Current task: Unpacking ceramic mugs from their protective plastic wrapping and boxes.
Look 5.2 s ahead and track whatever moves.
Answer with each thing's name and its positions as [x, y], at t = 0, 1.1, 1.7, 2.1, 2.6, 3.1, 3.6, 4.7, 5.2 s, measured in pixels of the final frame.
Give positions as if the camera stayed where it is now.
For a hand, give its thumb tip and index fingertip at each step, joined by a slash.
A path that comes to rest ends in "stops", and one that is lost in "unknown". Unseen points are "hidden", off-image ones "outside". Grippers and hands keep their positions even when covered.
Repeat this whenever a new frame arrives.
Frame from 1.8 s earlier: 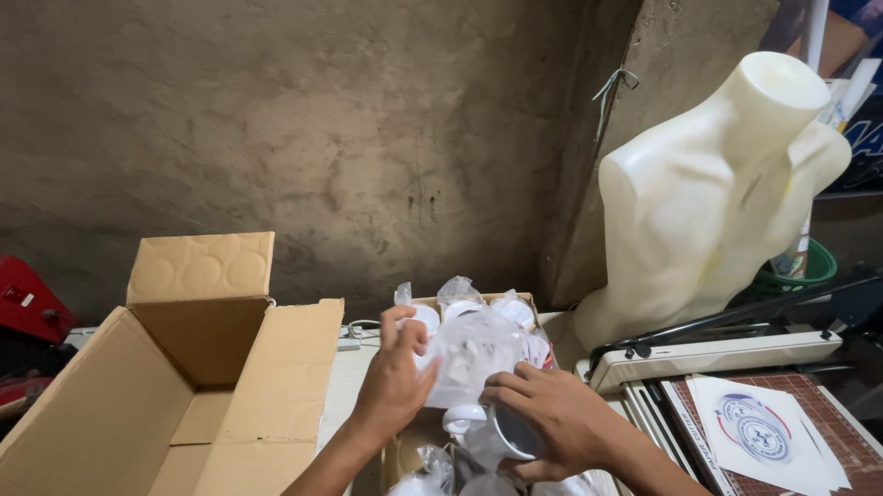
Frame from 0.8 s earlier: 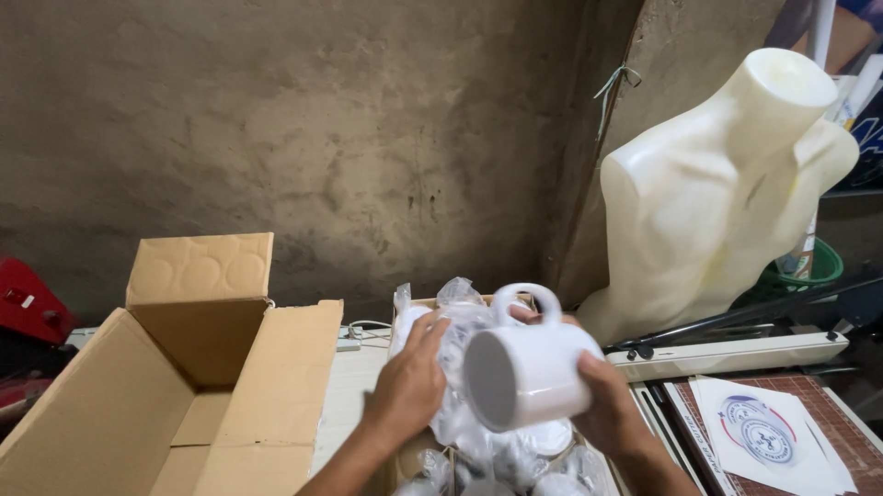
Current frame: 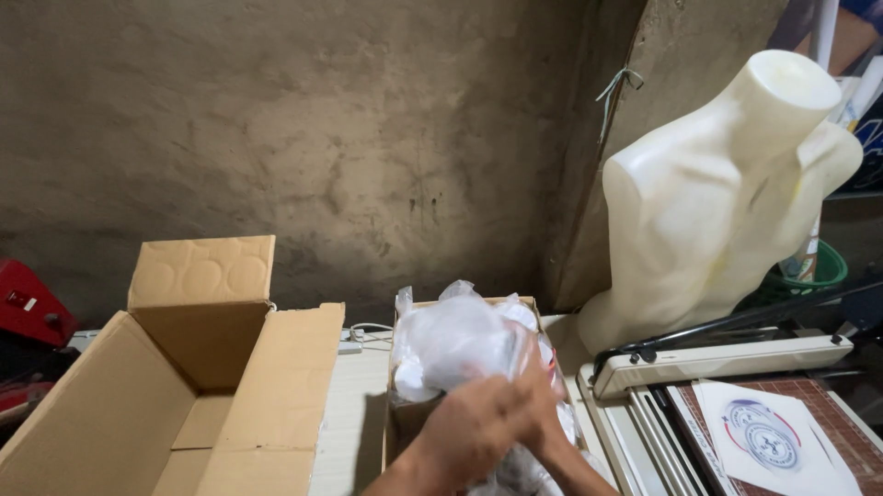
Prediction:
white ceramic mug: [472, 350] [487, 352] [472, 379] [443, 391] [421, 387] [435, 403] [430, 404] [431, 376] [446, 394]
clear plastic bag: [458, 347] [491, 372] [471, 398] [451, 389] [430, 372] [424, 389] [425, 401] [427, 379] [443, 394]
left hand: [517, 428]/[538, 407] [444, 397]/[435, 369] [419, 346]/[457, 344] [389, 368]/[432, 352] [384, 372]/[425, 353] [397, 378]/[446, 368] [393, 378]/[446, 367] [387, 367]/[425, 352] [374, 389]/[393, 376]
right hand: [477, 367]/[502, 328] [484, 427]/[506, 365] [466, 423]/[494, 339] [483, 351]/[509, 282] [514, 327]/[510, 299] [447, 356]/[452, 352] [452, 420]/[441, 405] [424, 413]/[429, 322] [456, 358]/[449, 353]

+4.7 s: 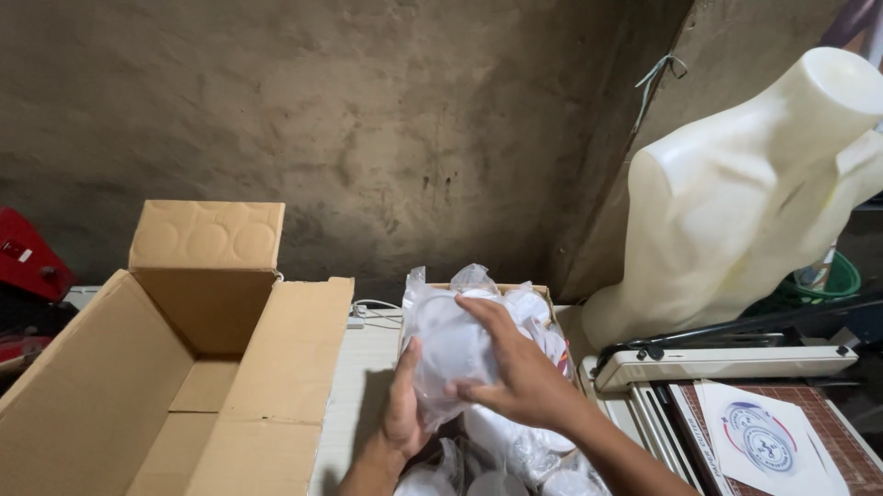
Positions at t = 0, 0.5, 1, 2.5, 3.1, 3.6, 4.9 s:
white ceramic mug: [454, 355] [463, 374] [442, 389] [437, 427] [449, 411] [447, 408] hidden
clear plastic bag: [450, 358] [460, 374] [433, 383] [436, 425] [449, 411] [447, 408] hidden
white ceramic mug: [494, 431] [494, 431] [494, 431] [494, 431] [494, 431] [503, 417] [467, 353]
clear plastic bag: [497, 435] [497, 435] [497, 435] [497, 435] [497, 435] [504, 422] [483, 349]
left hand: [408, 342]/[444, 330] [392, 364]/[409, 352] [366, 358]/[429, 369] [424, 455]/[420, 394] [453, 435]/[444, 394] [450, 409]/[439, 374] [431, 355]/[449, 335]
right hand: [448, 392]/[458, 300] [479, 339]/[468, 333] [459, 432]/[438, 362] [443, 458]/[436, 401] [531, 436]/[507, 388] [525, 444]/[483, 384] [518, 364]/[491, 387]

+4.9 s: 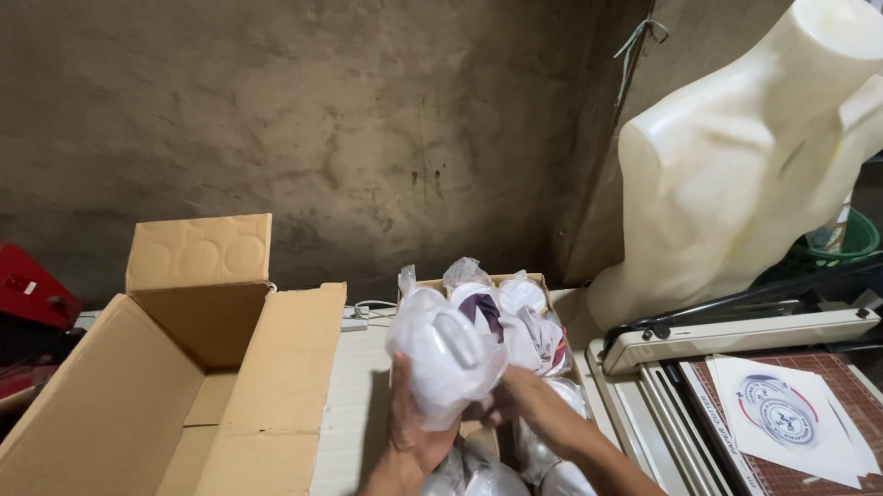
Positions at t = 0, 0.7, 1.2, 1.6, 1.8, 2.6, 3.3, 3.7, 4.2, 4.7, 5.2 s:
white ceramic mug: [446, 358] [472, 377] [555, 331] [576, 355] [594, 361] [481, 340] [424, 330] hidden hidden hidden hidden
clear plastic bag: [444, 361] [474, 385] [473, 413] [511, 431] [481, 417] stops
purple and white cloth: [513, 333] [513, 333] [513, 333] [513, 333] [513, 333] [513, 318] [512, 305] [366, 325] [372, 350] [363, 339] [373, 337]
left hand: [403, 366]/[432, 338] [405, 351]/[430, 334] [411, 373]/[437, 362] [509, 432]/[499, 405] [526, 415]/[504, 385] [459, 331]/[464, 305] [391, 328]/[419, 315] [406, 379]/[420, 353] [423, 343]/[431, 320] [379, 335]/[402, 316] [382, 337]/[431, 327]
right hand: [500, 364]/[476, 389] [523, 342]/[513, 335] [614, 323]/[589, 324] [645, 345]/[618, 339] [665, 354]/[634, 342] [537, 307]/[509, 318] [537, 302]/[536, 266] [396, 333]/[372, 296] [414, 376]/[408, 327] [404, 369]/[407, 321] [401, 366]/[391, 323]

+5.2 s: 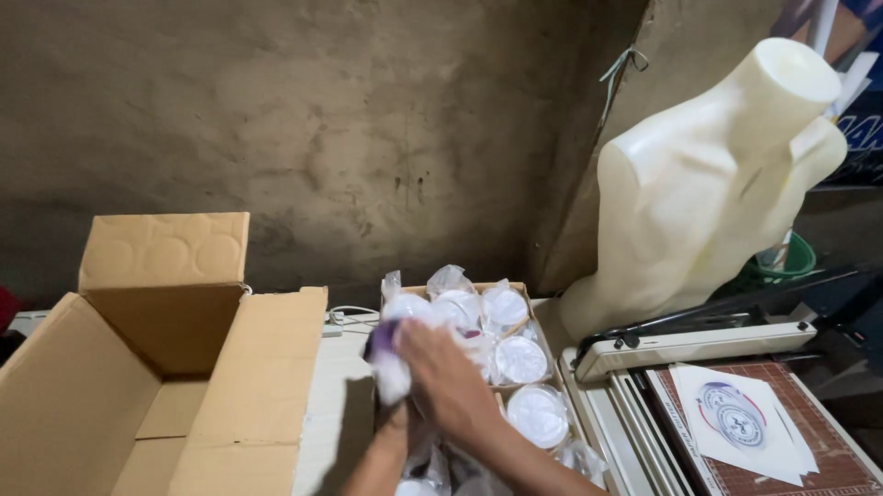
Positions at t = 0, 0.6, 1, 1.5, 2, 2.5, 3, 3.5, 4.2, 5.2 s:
white ceramic mug: hidden [448, 351] [479, 364] [483, 363] [484, 331] [477, 361] [442, 338] [438, 356] [452, 368] [462, 367]
purple and white cloth: [397, 353] [474, 314] [482, 289] [506, 329] [517, 329] [515, 390] [540, 367] [473, 342] [487, 354] [491, 340]
left hand: [384, 350]/[431, 339] [407, 341]/[436, 329] [455, 341]/[465, 334] [467, 343]/[455, 312] [473, 336]/[461, 317] [417, 344]/[414, 338] [389, 333]/[391, 332] [398, 346]/[404, 346] [412, 357]/[417, 350] [411, 351]/[422, 347]
right hand: [414, 380]/[406, 337] [503, 345]/[479, 352] [495, 322]/[478, 316] [514, 337]/[499, 316] [512, 338]/[508, 300] [511, 331]/[484, 332] [522, 361]/[502, 332] [475, 354]/[486, 302] [483, 322]/[470, 316] [470, 371]/[483, 325]

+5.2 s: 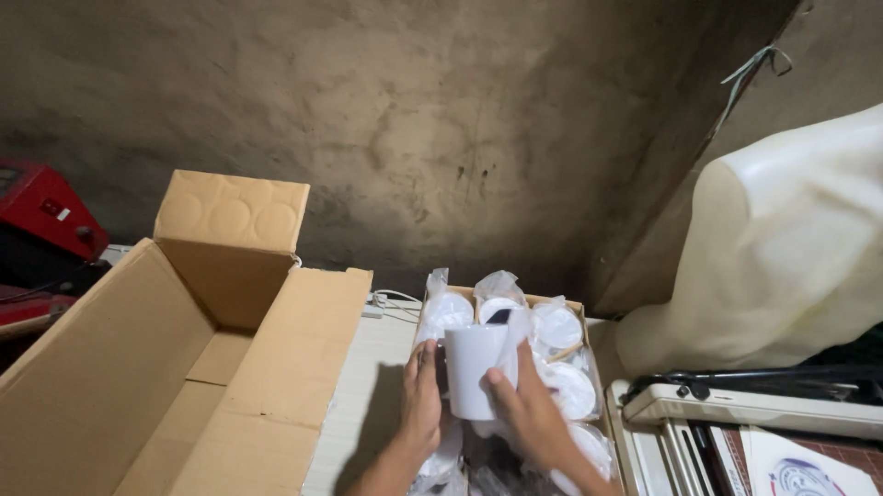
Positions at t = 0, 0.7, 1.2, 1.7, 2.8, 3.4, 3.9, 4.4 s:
white ceramic mug: [479, 371] [462, 360] [478, 371] [471, 361] [520, 360] [525, 381] [512, 390] [514, 385]
purple and white cloth: [513, 351] [523, 438] [547, 395] [496, 350] [574, 390] [593, 397] [570, 421] [564, 423]
left hand: [426, 344]/[442, 340] [403, 342]/[423, 338] [421, 344]/[440, 353] [429, 346]/[430, 344] [483, 336]/[494, 314] [488, 394]/[500, 321] [473, 392]/[487, 324] [497, 344]/[512, 330]
right hand: [481, 382]/[507, 332] [509, 388]/[515, 360] [523, 436]/[517, 393] [521, 365]/[515, 321] [515, 393]/[524, 361] [557, 411]/[533, 377] [534, 409]/[522, 378] [521, 435]/[507, 395]

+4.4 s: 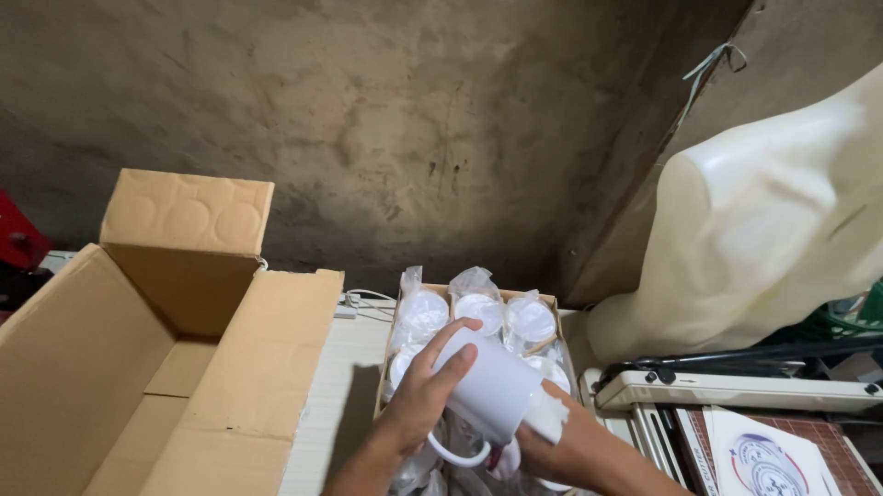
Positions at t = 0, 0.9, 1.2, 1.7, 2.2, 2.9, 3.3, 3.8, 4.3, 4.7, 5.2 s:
white ceramic mug: [486, 386] [480, 390] [492, 386] [502, 402] [456, 342] [468, 383] [426, 391] [455, 413] [522, 356] stops
purple and white cloth: [535, 420] [524, 437] [538, 406] [538, 331] [542, 359] [513, 400] [524, 328] [485, 381] stops
left hand: [467, 346]/[482, 331] [448, 391]/[454, 329] [441, 383]/[467, 323] [472, 408]/[475, 352] [435, 364]/[415, 342] [455, 377]/[469, 350] [400, 385]/[409, 354] [427, 385]/[440, 363] [496, 448]/[474, 416] [451, 435]/[456, 423] [485, 426]/[489, 422]
right hand: [495, 435]/[479, 395] [501, 400]/[490, 381] [498, 440]/[502, 374] [524, 381]/[533, 357] [461, 374]/[486, 336] [498, 377]/[506, 372] [539, 275]/[528, 279] [511, 413]/[495, 327] [561, 344]/[529, 331] [568, 344]/[533, 331] [569, 344]/[530, 330]

